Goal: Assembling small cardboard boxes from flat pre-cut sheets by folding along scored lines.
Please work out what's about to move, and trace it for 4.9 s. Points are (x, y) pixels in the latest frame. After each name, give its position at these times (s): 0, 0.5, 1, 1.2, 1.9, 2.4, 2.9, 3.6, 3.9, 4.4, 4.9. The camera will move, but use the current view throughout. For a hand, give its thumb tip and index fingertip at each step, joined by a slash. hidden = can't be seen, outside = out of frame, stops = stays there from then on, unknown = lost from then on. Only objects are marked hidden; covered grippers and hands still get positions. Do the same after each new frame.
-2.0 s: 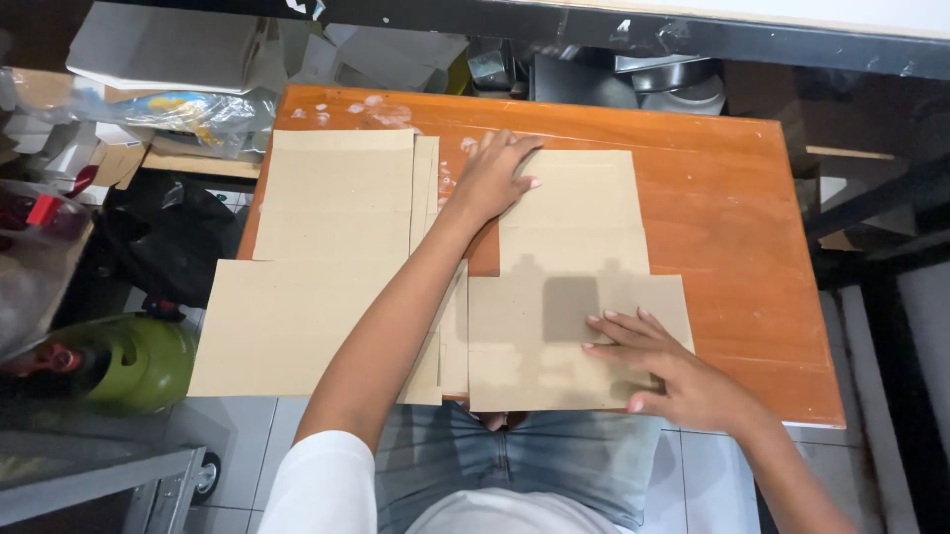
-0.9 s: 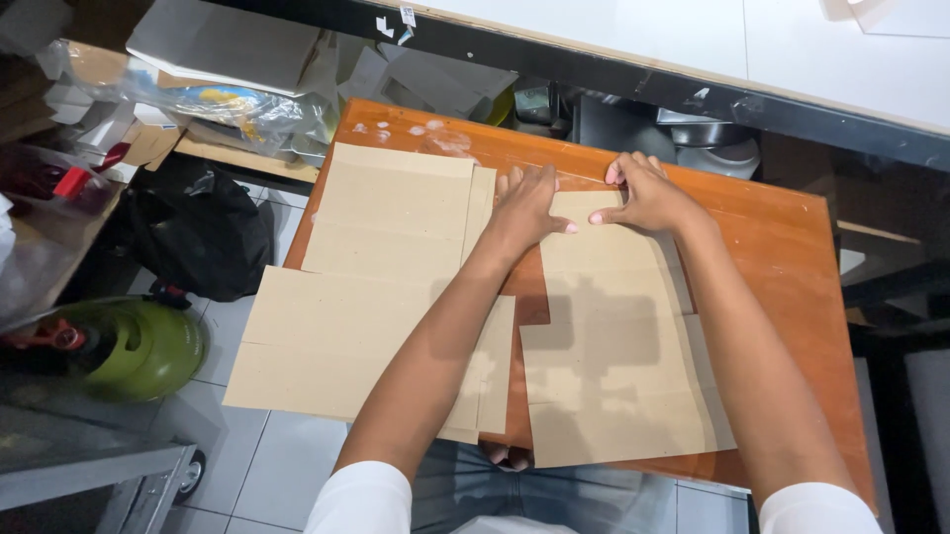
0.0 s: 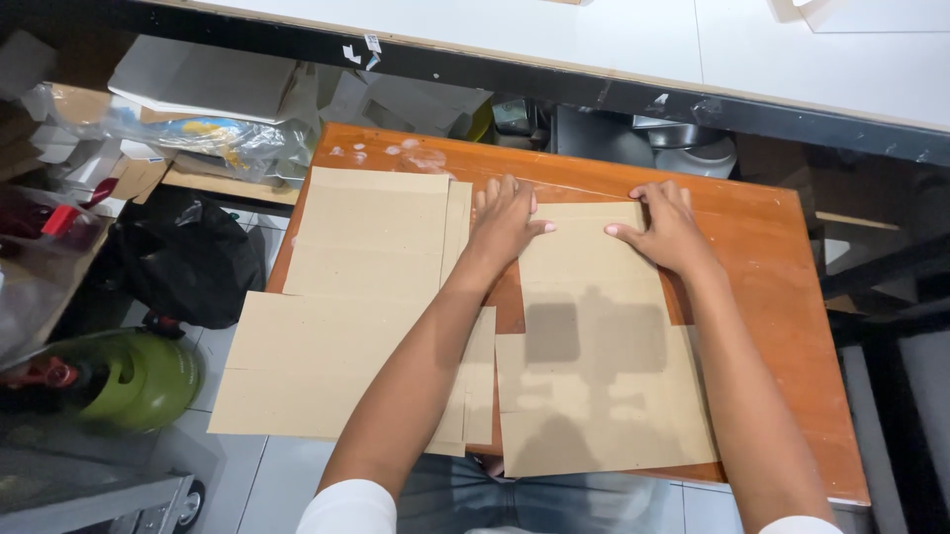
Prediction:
left hand: (551, 231)/(532, 212) (551, 229)/(536, 206) (553, 229)/(539, 202) (551, 229)/(545, 207) (546, 237)/(551, 233) (537, 239)/(533, 221) (522, 231)/(524, 220) (532, 231)/(533, 235) stops
right hand: (608, 237)/(632, 201) (614, 239)/(644, 206) (618, 228)/(649, 205) (637, 220)/(644, 185) (593, 241)/(594, 236) (555, 260)/(553, 230) (543, 241)/(545, 240) (546, 237)/(547, 236) (562, 234)/(561, 234) (619, 233)/(617, 234) (616, 246)/(616, 222)

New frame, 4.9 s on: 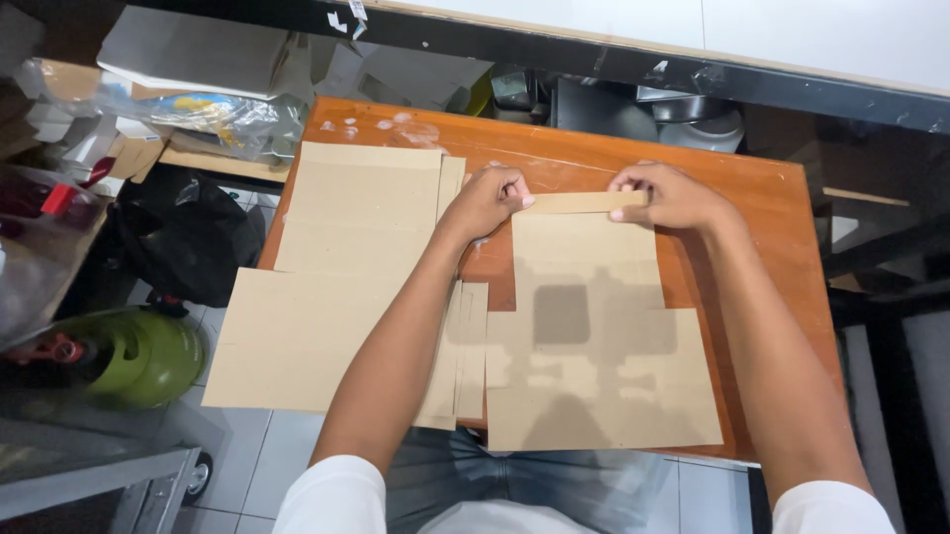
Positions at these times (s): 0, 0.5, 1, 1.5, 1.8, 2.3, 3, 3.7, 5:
left hand: (528, 207)/(528, 206) (546, 320)/(553, 291) (516, 257)/(522, 257) (549, 260)/(549, 240) (544, 248)/(548, 249) (548, 248)/(554, 251) (542, 243)/(542, 254) (549, 234)/(538, 215) (598, 315)/(608, 276)
right hand: (612, 220)/(613, 196) (634, 211)/(639, 213) (618, 322)/(606, 290) (568, 258)/(565, 242) (560, 247)/(569, 247) (577, 260)/(583, 260) (679, 240)/(678, 249) (639, 284)/(604, 233) (600, 416)/(597, 364)

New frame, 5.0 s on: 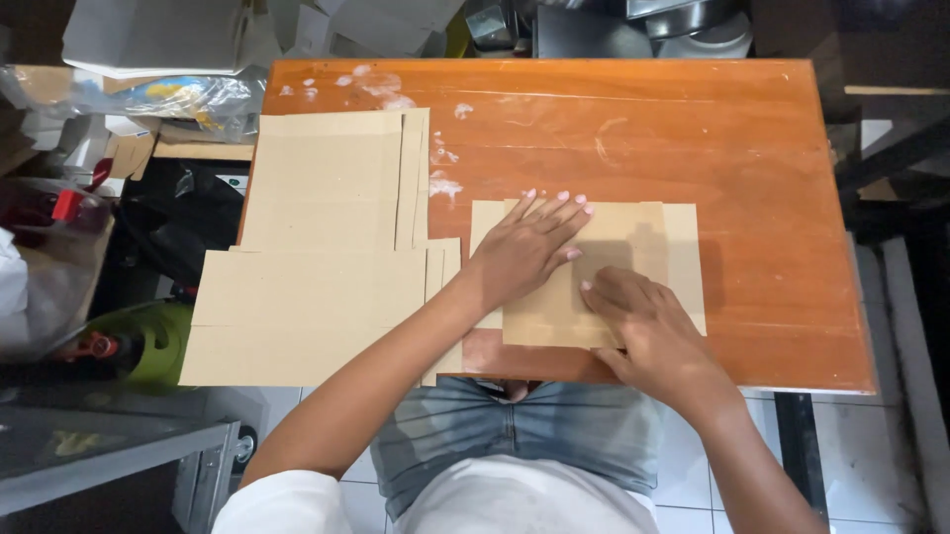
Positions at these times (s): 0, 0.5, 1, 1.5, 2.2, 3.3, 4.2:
brown pre-cut cardboard box sheet: (586, 270) (601, 230) (590, 222) (583, 227) (577, 217) (583, 222) (579, 226)
left hand: (582, 252)/(592, 210) (502, 195)/(513, 172) (480, 344)/(505, 293) (467, 348)/(512, 275) (531, 333)/(525, 276) (546, 284)/(560, 232) (529, 274)/(554, 226)
right hand: (593, 354)/(588, 303) (650, 163)/(672, 111) (567, 304)/(556, 246) (556, 303)/(545, 272) (555, 290)/(549, 257) (519, 371)/(528, 314) (531, 338)/(538, 333)

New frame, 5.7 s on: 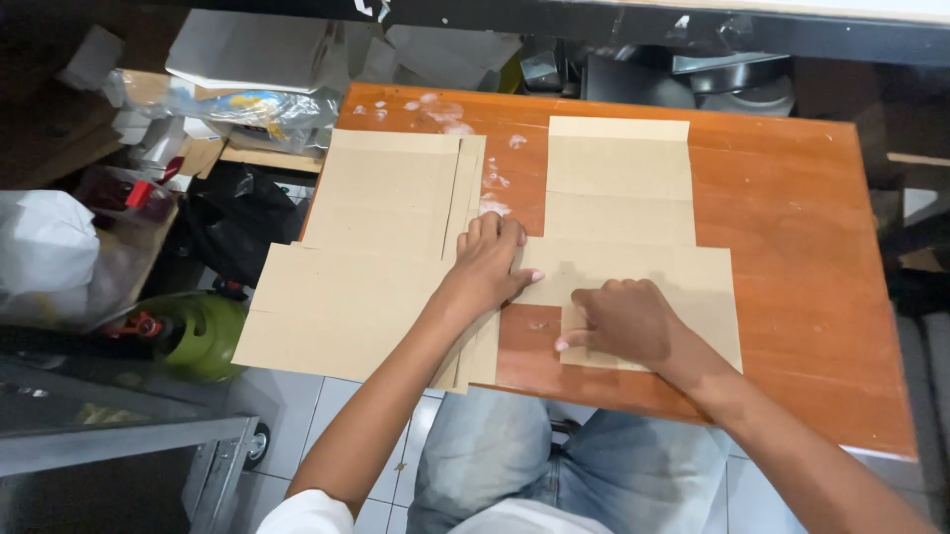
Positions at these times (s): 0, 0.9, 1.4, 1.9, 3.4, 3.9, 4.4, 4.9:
brown pre-cut cardboard box sheet: (626, 252) (623, 231) (620, 229) (620, 232) (616, 231) (610, 235) (623, 242) (621, 252)
left hand: (532, 279)/(521, 246) (560, 216)/(567, 207) (583, 241)/(592, 215) (566, 233)/(579, 207) (567, 296)/(573, 191) (564, 301)/(575, 196) (546, 231)/(548, 202) (525, 240)/(557, 186)
right hand: (567, 340)/(596, 322) (561, 320)/(603, 295) (620, 309)/(641, 304) (573, 331)/(560, 308) (576, 247)/(585, 248) (556, 289)/(576, 252) (567, 234)/(582, 235) (576, 266)/(581, 254)

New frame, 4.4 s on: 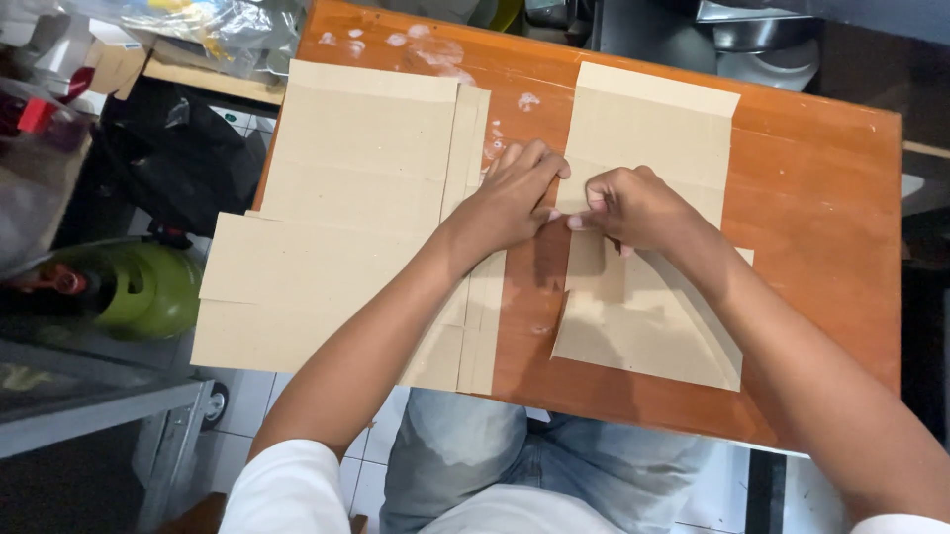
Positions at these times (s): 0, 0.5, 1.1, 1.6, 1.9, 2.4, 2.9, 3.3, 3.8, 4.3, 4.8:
left hand: (558, 218)/(564, 183) (539, 234)/(583, 170) (574, 222)/(591, 191) (568, 191)/(567, 152) (561, 164)/(545, 131) (573, 171)/(557, 138) (565, 187)/(554, 155) (588, 193)/(576, 146) (588, 216)/(599, 187) (583, 204)/(594, 184) (541, 172)/(559, 156)
right hand: (584, 224)/(602, 229) (592, 265)/(598, 250) (606, 240)/(609, 231) (600, 234)/(595, 184) (599, 233)/(593, 187) (598, 232)/(580, 204) (598, 232)/(588, 200) (600, 232)/(592, 196) (610, 216)/(606, 210) (576, 277)/(570, 254) (582, 231)/(609, 222)

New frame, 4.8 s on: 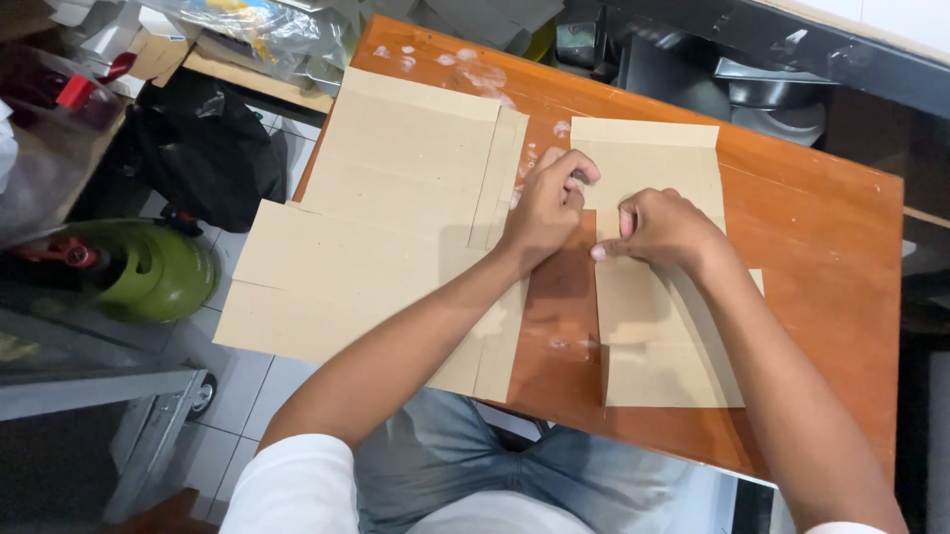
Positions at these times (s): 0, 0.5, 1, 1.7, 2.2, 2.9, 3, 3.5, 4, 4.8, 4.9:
brown pre-cut cardboard box sheet: (661, 270) (656, 275) (621, 276) (658, 298) (656, 295) (657, 293) (655, 293) (655, 296) (656, 297) (635, 298) (631, 299)
left hand: (575, 192)/(595, 178) (575, 201)/(576, 160) (574, 205)/(577, 165) (562, 192)/(584, 146) (574, 196)/(594, 145) (588, 189)/(594, 145) (596, 194)/(604, 160) (610, 207)/(619, 180) (611, 170)/(623, 100) (595, 161)/(611, 117) (596, 158)/(612, 109)
right hand: (607, 252)/(633, 246) (588, 239)/(638, 226) (593, 197)/(628, 228) (641, 277)/(659, 257) (612, 199)/(635, 140) (609, 193)/(626, 160) (611, 195)/(620, 169) (610, 205)/(613, 170) (604, 224)/(626, 148) (598, 184)/(623, 148) (601, 181)/(622, 141)

